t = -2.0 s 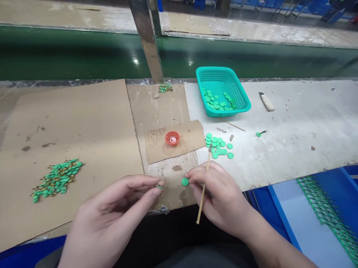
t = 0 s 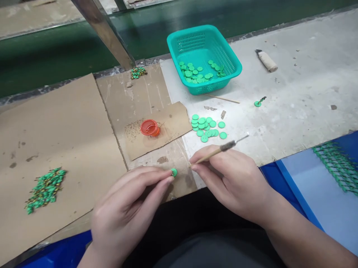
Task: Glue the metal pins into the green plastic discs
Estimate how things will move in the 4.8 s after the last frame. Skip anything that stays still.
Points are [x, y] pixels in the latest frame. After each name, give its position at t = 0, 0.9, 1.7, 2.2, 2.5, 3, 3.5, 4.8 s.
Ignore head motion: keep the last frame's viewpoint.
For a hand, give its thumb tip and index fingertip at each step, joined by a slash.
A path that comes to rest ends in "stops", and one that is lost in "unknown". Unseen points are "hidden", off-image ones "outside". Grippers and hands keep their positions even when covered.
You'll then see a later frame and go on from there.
wooden glue applicator stick: [217, 151] [163, 167] [185, 148] [173, 162] [166, 162] [182, 140] [174, 145] [152, 152]
right hand: [195, 163]/[193, 171] [177, 173]/[169, 188] [177, 171]/[176, 183] [176, 175]/[171, 189] [177, 172]/[171, 188] [178, 164]/[178, 178] [175, 167]/[174, 182] [171, 168]/[169, 183]

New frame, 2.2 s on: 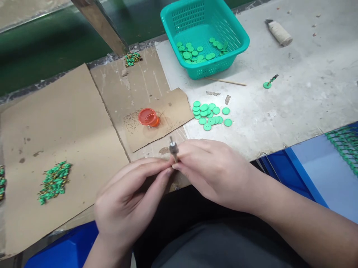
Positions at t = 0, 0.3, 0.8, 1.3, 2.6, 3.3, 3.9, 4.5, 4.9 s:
wooden glue applicator stick: [174, 151] [166, 152] [183, 127] [174, 133] [150, 142] [221, 131] [218, 129] stops
green plastic disc: [176, 165] [176, 164] [177, 163] [177, 166] hidden [167, 197] [151, 222] [150, 230] [155, 233]
small green and gold pin: hidden hidden [174, 164] hidden hidden [147, 200] [116, 242] [115, 255] [122, 251]
left hand: [164, 170]/[172, 169] [165, 170]/[172, 169] [166, 171]/[173, 167] [167, 171]/[172, 169] [168, 171]/[172, 168] [144, 190]/[139, 196] [121, 224]/[111, 233] [122, 229]/[109, 242] [130, 239]/[124, 234]
right hand: [178, 165]/[173, 179] [178, 161]/[173, 178] [179, 153]/[180, 168] [176, 156]/[176, 172] [172, 157]/[171, 173] [198, 149]/[199, 157] [194, 149]/[197, 157] [193, 151]/[197, 159] [196, 150]/[197, 157]

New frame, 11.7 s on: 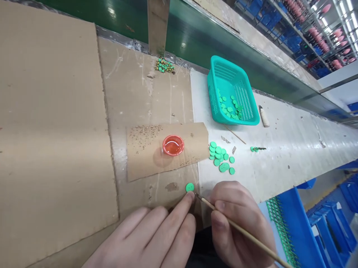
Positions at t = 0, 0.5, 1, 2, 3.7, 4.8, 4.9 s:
wooden glue applicator stick: [244, 232] [237, 229] [237, 228] [231, 151] [241, 227] [268, 224] [265, 227]
right hand: [215, 208]/[214, 213] [212, 206]/[207, 207] [211, 204]/[206, 209] [190, 147]/[184, 154] [217, 206]/[211, 210] [234, 200]/[232, 203] [235, 197]/[228, 188]

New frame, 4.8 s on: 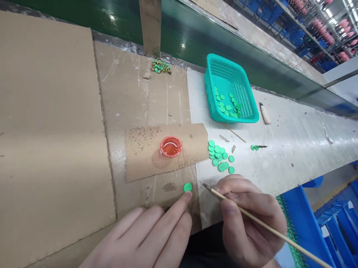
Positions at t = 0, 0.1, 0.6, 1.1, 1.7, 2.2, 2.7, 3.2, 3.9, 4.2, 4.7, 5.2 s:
wooden glue applicator stick: [266, 226] [263, 228] [205, 198] [229, 212] [248, 185] [246, 182] [245, 184] [245, 198] [219, 184] [213, 191] [193, 205] [226, 167]
green plastic disc: [187, 188] [187, 188] [186, 190] [184, 196] [184, 196] [184, 196] [184, 196] [184, 196] hidden hidden hidden [189, 196]
small green and gold pin: hidden hidden hidden [174, 222] [188, 198] [187, 198] [188, 198] [188, 199] hidden hidden hidden [190, 200]
left hand: [172, 231]/[184, 220] [172, 229]/[184, 220] [171, 240]/[188, 230] [180, 231]/[166, 212] [180, 205]/[186, 202] [174, 203]/[188, 201] [174, 206]/[191, 202] [174, 210]/[193, 205] [171, 212]/[193, 209] [169, 210]/[190, 206] [169, 209]/[182, 208] [177, 209]/[196, 205]
right hand: [231, 200]/[229, 203] [233, 197]/[224, 188] [197, 191]/[195, 205] [224, 212]/[212, 198] [234, 196]/[234, 200] [237, 195]/[234, 199] [235, 196]/[234, 201] [235, 203]/[234, 209] [220, 200]/[214, 214] [217, 204]/[209, 217] [210, 207]/[200, 223] [219, 191]/[220, 206]

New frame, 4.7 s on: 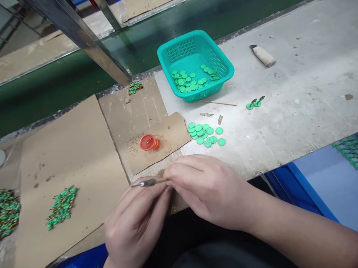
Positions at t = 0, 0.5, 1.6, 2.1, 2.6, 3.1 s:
wooden glue applicator stick: [152, 182] [184, 144] [174, 155] [182, 167] [154, 195] [218, 149]
green plastic disc: hidden [177, 177] [176, 180] [174, 184] [171, 189] [168, 195]
small green and gold pin: hidden [174, 180] hidden hidden hidden [153, 200]
left hand: [162, 189]/[168, 187] [166, 188]/[174, 182] [166, 188]/[174, 183] [166, 187]/[177, 179] [164, 189]/[171, 186] [142, 197]/[152, 199]
right hand: [173, 181]/[166, 195] [179, 167]/[180, 179] [177, 171]/[173, 183] [179, 180]/[170, 193] [174, 185]/[166, 200] [200, 170]/[200, 177]

